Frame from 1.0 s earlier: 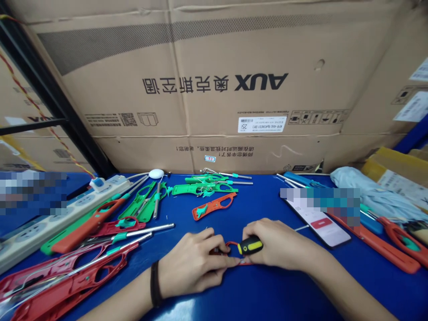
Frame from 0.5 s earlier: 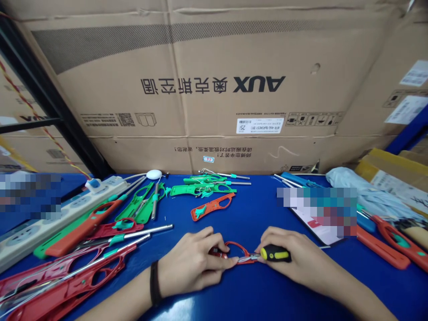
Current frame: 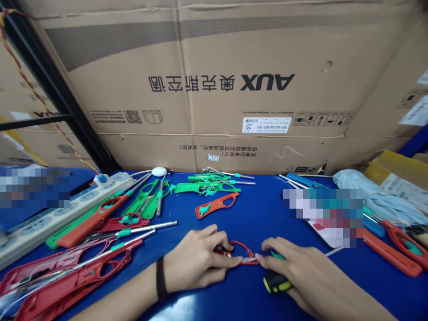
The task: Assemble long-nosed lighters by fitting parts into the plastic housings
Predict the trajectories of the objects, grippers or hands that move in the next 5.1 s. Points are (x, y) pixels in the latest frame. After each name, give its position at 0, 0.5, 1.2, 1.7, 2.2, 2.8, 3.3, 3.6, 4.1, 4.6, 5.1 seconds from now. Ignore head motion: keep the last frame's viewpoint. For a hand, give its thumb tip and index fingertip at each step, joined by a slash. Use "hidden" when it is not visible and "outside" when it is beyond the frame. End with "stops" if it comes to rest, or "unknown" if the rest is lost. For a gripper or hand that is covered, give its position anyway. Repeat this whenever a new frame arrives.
black and yellow screwdriver: (281, 282) (271, 235) (256, 242) (261, 234) (263, 244) (261, 251) (258, 252) (258, 253) (258, 254) (255, 254) (254, 254)
open red lighter body with metal nozzle: (246, 257) (245, 259) (236, 256) (239, 257) (239, 256) (238, 257) (236, 257) (235, 258) (235, 255) stops
left hand: (229, 267)/(243, 263) (231, 269)/(236, 263) (209, 250)/(223, 256) (205, 219)/(205, 219) (230, 277)/(237, 251) (232, 272)/(235, 262) (231, 269)/(232, 262) (232, 267)/(231, 263) (233, 263)/(230, 263) (232, 265)/(232, 260) (231, 264)/(230, 259)
right hand: (289, 276)/(258, 268) (263, 236)/(246, 233) (253, 241)/(235, 243) (254, 232)/(241, 231) (253, 251)/(248, 253) (258, 259)/(250, 257) (257, 262)/(248, 257) (257, 265)/(247, 259) (256, 263)/(245, 259) stops

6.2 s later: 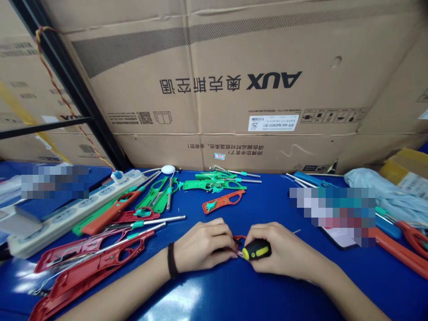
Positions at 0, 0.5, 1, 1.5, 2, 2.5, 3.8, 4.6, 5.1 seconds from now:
black and yellow screwdriver: (260, 251) (260, 250) (260, 247) (268, 252) (262, 245) (273, 285) (293, 271) (268, 266) (275, 280)
open red lighter body with metal nozzle: (239, 249) (239, 249) (240, 251) (244, 251) (243, 251) (248, 252) (250, 251) (244, 248) (246, 249)
left hand: (238, 256)/(238, 254) (238, 254)/(236, 254) (237, 255)/(238, 256) (236, 254)/(238, 256) (235, 252)/(236, 254) (234, 251)/(242, 256) stops
right hand: (257, 260)/(248, 256) (257, 259)/(249, 256) (257, 254)/(250, 251) (262, 261)/(256, 261) (253, 255)/(257, 255) (279, 286)/(252, 268) (288, 263)/(274, 267) (268, 267)/(249, 258) (274, 284)/(248, 267)

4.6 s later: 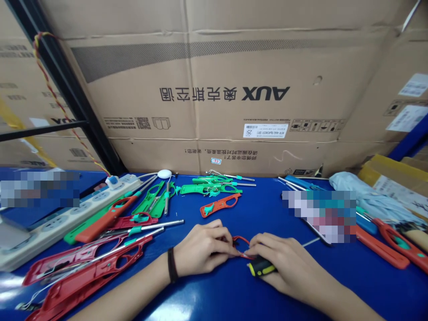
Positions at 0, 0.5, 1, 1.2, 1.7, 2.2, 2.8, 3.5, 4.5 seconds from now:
black and yellow screwdriver: (265, 266) (271, 278) (267, 212) (266, 222) (267, 224) (265, 227) (253, 234) (257, 239) (262, 243)
small green lighter trigger: (208, 210) (208, 210) (208, 210) (209, 210) (210, 209) (208, 209) (232, 231) (233, 234) (241, 240)
left hand: (232, 254)/(242, 258) (230, 254)/(241, 258) (235, 254)/(242, 250) (218, 219)/(225, 215) (208, 213)/(209, 214) (210, 214)/(208, 210) (232, 241)/(234, 230) (230, 238)/(240, 225) (234, 250)/(238, 248)
right hand: (265, 266)/(247, 258) (271, 283)/(246, 268) (254, 209)/(245, 202) (255, 217)/(245, 211) (257, 219)/(245, 212) (255, 222)/(243, 215) (249, 236)/(234, 229) (261, 238)/(243, 239) (256, 246)/(259, 250)

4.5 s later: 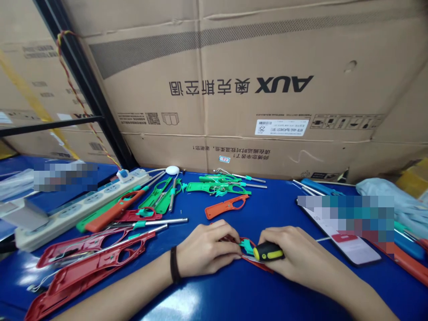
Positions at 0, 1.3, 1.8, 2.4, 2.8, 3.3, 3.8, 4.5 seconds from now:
black and yellow screwdriver: (272, 252) (270, 253) (267, 253) (270, 254) (268, 254) (260, 263) (252, 279) (280, 232)
open red lighter body with metal nozzle: (250, 256) (248, 253) (247, 253) (247, 252) (246, 251) (245, 249) (246, 248) (255, 240)
small green lighter trigger: (247, 246) (246, 247) (245, 246) (245, 246) (245, 247) (243, 245) (245, 247) (247, 236)
left hand: (239, 257)/(244, 254) (240, 258)/(246, 254) (241, 258)/(246, 254) (242, 258)/(245, 255) (241, 258)/(244, 255) (241, 256)/(242, 253) (242, 257)/(246, 245) (242, 245)/(251, 227)
right hand: (264, 255)/(267, 260) (267, 256)/(266, 262) (265, 255)/(261, 259) (265, 255)/(256, 261) (263, 256)/(258, 263) (265, 261)/(257, 264) (264, 265)/(249, 264) (279, 230)/(258, 221)

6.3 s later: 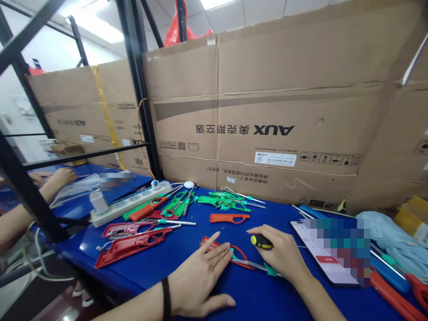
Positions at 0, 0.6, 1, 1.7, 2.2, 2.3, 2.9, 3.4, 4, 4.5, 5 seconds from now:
black and yellow screwdriver: (263, 242) (266, 237) (266, 236) (280, 233) (271, 237) (271, 238) (273, 235) (271, 236) (270, 235) (259, 242) (276, 232)
open red lighter body with metal nozzle: (239, 259) (237, 259) (237, 259) (238, 259) (239, 260) (239, 260) (243, 251) (244, 250) (248, 241) (241, 238) (241, 238)
orange lighter housing cover: (229, 218) (228, 217) (231, 213) (247, 205) (239, 212) (239, 214) (238, 213) (240, 210) (240, 212) (230, 228) (230, 219)
small green lighter trigger: hidden (230, 253) (230, 253) (231, 253) (232, 255) (232, 255) (238, 247) hidden hidden hidden (237, 235)
left hand: (235, 306)/(239, 256) (220, 221)/(224, 217) (223, 213)/(222, 215) (227, 270)/(235, 242) (224, 280)/(234, 252) (224, 279)/(234, 252) (232, 275)/(239, 244) (237, 288)/(245, 248) (238, 273)/(248, 241) (224, 219)/(228, 215) (227, 225)/(232, 214)
right hand: (258, 239)/(248, 234) (262, 235)/(253, 230) (258, 232)/(252, 215) (263, 227)/(264, 222) (256, 231)/(256, 226) (257, 231)/(255, 225) (259, 231)/(256, 226) (258, 230)/(257, 227) (259, 229)/(256, 228) (252, 238)/(245, 235) (262, 230)/(258, 227)

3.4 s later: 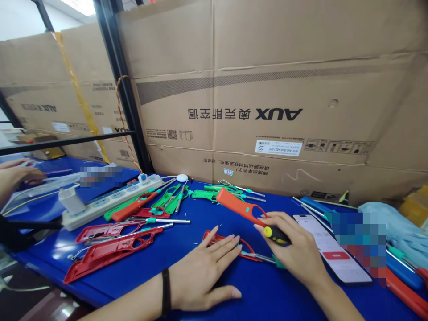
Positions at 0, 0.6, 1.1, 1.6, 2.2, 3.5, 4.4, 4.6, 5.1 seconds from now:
black and yellow screwdriver: (279, 236) (277, 234) (263, 241) (283, 230) (264, 246) (257, 261) (257, 258) (257, 259) (257, 254)
open red lighter body with metal nozzle: (247, 252) (251, 242) (244, 239) (244, 239) (244, 240) (239, 231) stops
orange lighter housing cover: (241, 207) (241, 209) (230, 225) (230, 215) (230, 226) (232, 262) (237, 257) (237, 254) (232, 252)
left hand: (241, 300)/(248, 250) (241, 279)/(251, 241) (223, 217)/(228, 212) (227, 224)/(232, 210) (223, 232)/(229, 226) (224, 250)/(231, 250) (223, 250)/(233, 248) (224, 249)/(236, 248) (221, 242)/(239, 235)
right hand: (263, 229)/(262, 226) (263, 227)/(260, 226) (255, 237)/(248, 234) (266, 228)/(262, 225) (263, 249)/(256, 246) (259, 264)/(244, 240) (262, 260)/(241, 239) (262, 260)/(241, 239) (259, 255)/(242, 240)

